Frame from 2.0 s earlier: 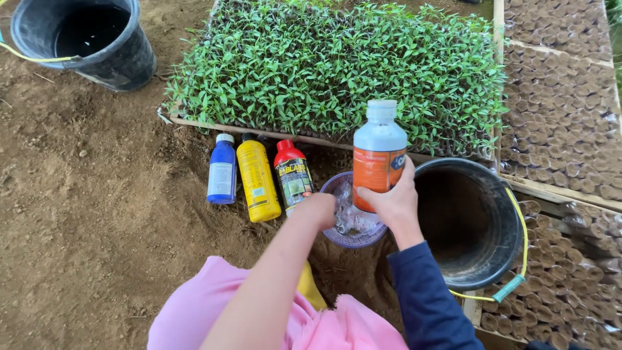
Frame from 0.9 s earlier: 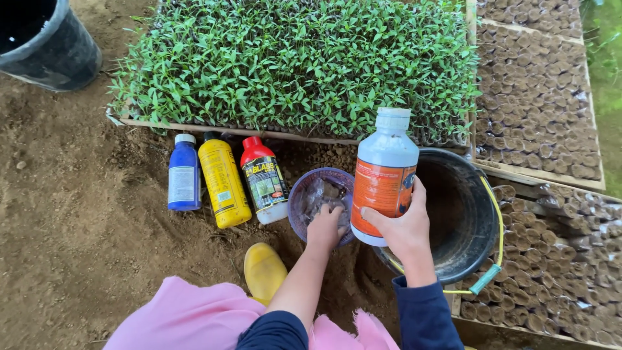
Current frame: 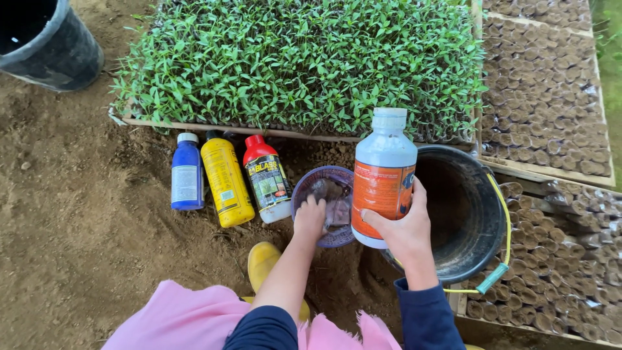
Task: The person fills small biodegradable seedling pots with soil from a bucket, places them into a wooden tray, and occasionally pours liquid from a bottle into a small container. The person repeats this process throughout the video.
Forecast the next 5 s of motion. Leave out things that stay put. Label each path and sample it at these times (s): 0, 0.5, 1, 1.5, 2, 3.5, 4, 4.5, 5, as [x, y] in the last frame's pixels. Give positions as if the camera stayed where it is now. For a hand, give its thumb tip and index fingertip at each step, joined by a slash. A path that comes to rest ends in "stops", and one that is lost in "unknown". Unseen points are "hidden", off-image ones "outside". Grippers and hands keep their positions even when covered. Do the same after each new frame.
white bottle with orange label: [384, 178] [383, 178] [382, 182] [377, 180] [346, 182] [333, 195] stops
small clear plastic seedling bag: hidden hidden hidden [321, 198] [308, 193] [431, 216] [428, 215] [428, 205] [423, 209]
small clear plastic seedling bag: hidden hidden hidden hidden [309, 203] [403, 229] [407, 224] hidden hidden
left hand: [323, 232]/[320, 208] [311, 209]/[312, 211] [320, 197]/[310, 203] [323, 203]/[324, 203] [309, 196]/[309, 200] [411, 203]/[412, 205] [427, 209]/[424, 213] [426, 199]/[427, 216] [425, 207]/[425, 206]
right hand: [358, 210]/[408, 173] [358, 210]/[406, 174] [359, 212]/[405, 178] [354, 209]/[399, 175] [324, 209]/[370, 179] [443, 220]/[435, 217] [433, 217]/[428, 212] [429, 217]/[428, 215] [418, 215]/[424, 216]

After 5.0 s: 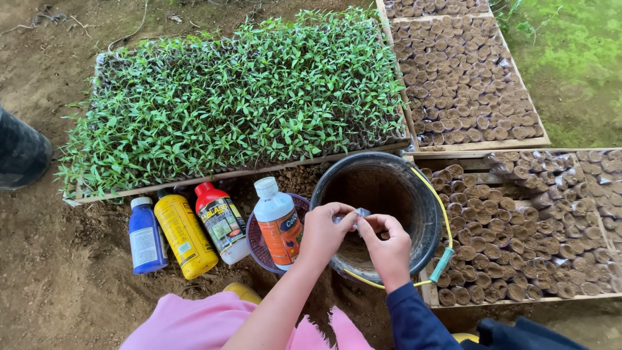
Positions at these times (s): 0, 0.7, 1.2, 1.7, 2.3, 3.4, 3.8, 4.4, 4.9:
small clear plastic seedling bag: [358, 216] [354, 212] [339, 209] [349, 226] [349, 229] [341, 226] [348, 227] [344, 225] [344, 223]
left hand: [356, 214]/[357, 213] [344, 215]/[350, 204] [330, 212]/[335, 204] [337, 228]/[346, 224] [346, 235]/[349, 229] [335, 233]/[341, 220] [341, 234]/[349, 221] [339, 232]/[342, 217] [338, 227]/[344, 215]
right hand: [357, 222]/[364, 222] [365, 222]/[362, 218] [336, 241]/[334, 234] [356, 234]/[353, 222] [353, 233]/[348, 220] [357, 258]/[351, 252] [363, 236]/[354, 219] [374, 233]/[362, 219] [360, 261]/[358, 257]

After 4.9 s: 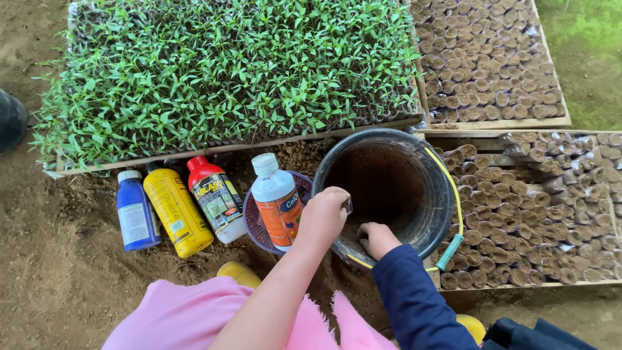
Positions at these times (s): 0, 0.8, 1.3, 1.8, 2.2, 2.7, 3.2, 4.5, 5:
left hand: [341, 209]/[348, 196] [349, 217]/[354, 201] [339, 205]/[342, 187] [346, 212]/[351, 198] [348, 215]/[352, 198] [344, 212]/[347, 195] [346, 212]/[350, 198] [357, 217]/[364, 200] [354, 213]/[360, 195]
right hand: [361, 241]/[358, 237] [363, 218]/[355, 199] [349, 210]/[342, 200] [356, 234]/[354, 228] [360, 213]/[355, 199] [372, 209]/[360, 193] [364, 241]/[360, 237] [357, 210]/[364, 197] [369, 200]/[367, 194]

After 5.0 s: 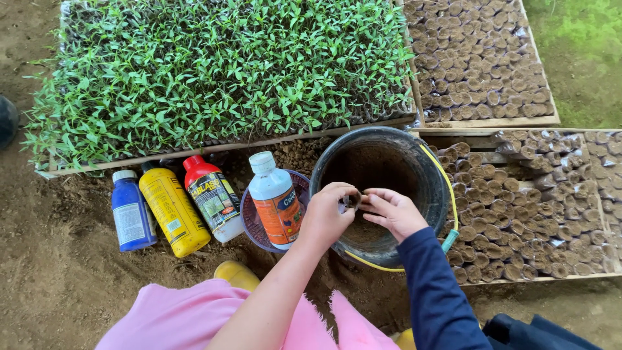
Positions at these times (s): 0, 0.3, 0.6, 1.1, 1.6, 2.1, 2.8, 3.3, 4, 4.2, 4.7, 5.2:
left hand: [351, 210]/[357, 192] [342, 212]/[348, 194] [343, 212]/[348, 195] [348, 215]/[353, 198] [349, 215]/[354, 196] [359, 211]/[364, 189] [362, 209]/[363, 192] [360, 215]/[359, 196] [360, 217]/[362, 203] [360, 217]/[361, 204] [362, 217]/[362, 200] [357, 213]/[360, 193]
right hand: [366, 197]/[364, 191] [361, 227]/[371, 227] [345, 234]/[344, 226] [363, 210]/[359, 194] [369, 201]/[369, 188] [364, 207]/[371, 194] [380, 193]/[373, 189] [346, 233]/[349, 223] [378, 203]/[364, 191] [378, 200]/[365, 188] [381, 189]/[378, 185] [346, 236]/[347, 231]

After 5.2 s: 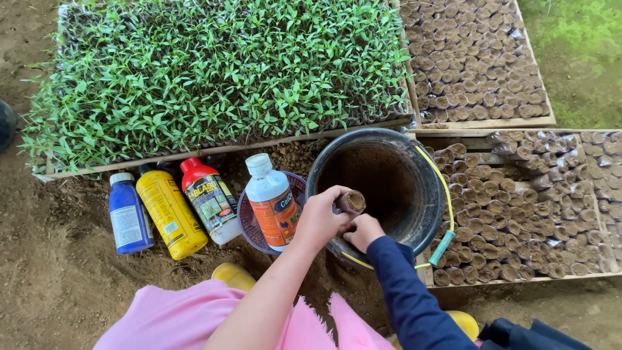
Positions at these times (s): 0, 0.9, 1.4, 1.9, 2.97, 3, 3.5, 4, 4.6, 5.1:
small clear plastic seedling bag: [350, 203] [356, 205] [355, 201] [350, 200] [349, 198] [348, 197] [400, 208] [458, 175] [421, 140] [411, 146]
small clear plastic seedling bag: hidden hidden hidden hidden hidden hidden hidden [392, 221] [380, 217] [372, 214]
left hand: [352, 214]/[355, 194] [360, 217]/[362, 199] [358, 215]/[360, 200] [357, 215]/[359, 199] [352, 215]/[358, 195] [352, 215]/[358, 195] [410, 223]/[418, 202] [420, 230]/[415, 203] [406, 220]/[401, 207] [396, 212]/[393, 204]
right hand: [342, 237]/[344, 232] [388, 197]/[368, 180] [391, 242]/[353, 195] [392, 237]/[359, 187] [388, 233]/[353, 190] [391, 232]/[355, 187] [392, 206]/[395, 190] [449, 179]/[447, 170] [418, 133]/[423, 138] [411, 139]/[417, 144]

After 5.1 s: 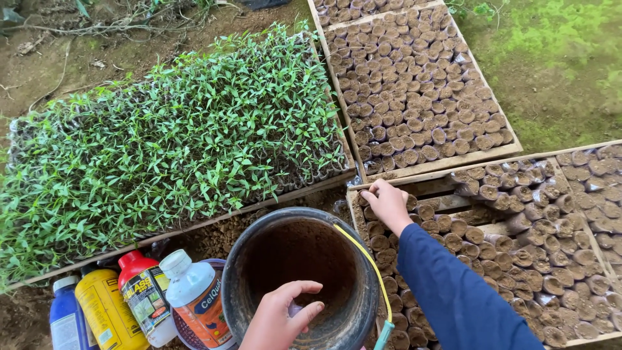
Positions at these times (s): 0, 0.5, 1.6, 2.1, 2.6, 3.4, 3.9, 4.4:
small clear plastic seedling bag: [365, 198] [366, 199] [352, 214] stops
small clear plastic seedling bag: [294, 310] [296, 309] [256, 312] [256, 279] [252, 289] [242, 283] [252, 285] [251, 286]
left hand: [321, 305]/[322, 291] [322, 304]/[324, 292] [230, 272]/[273, 260] [243, 305]/[248, 284] [241, 292]/[249, 289] [242, 292]/[242, 286] [239, 296]/[249, 293] [242, 292]/[250, 280]
right hand: [362, 192]/[370, 196] [356, 193]/[368, 200] [268, 303]/[269, 309] [275, 276]/[274, 271] [264, 279]/[259, 275] [244, 292]/[252, 283] [265, 283]/[264, 280] [285, 278]/[280, 257]

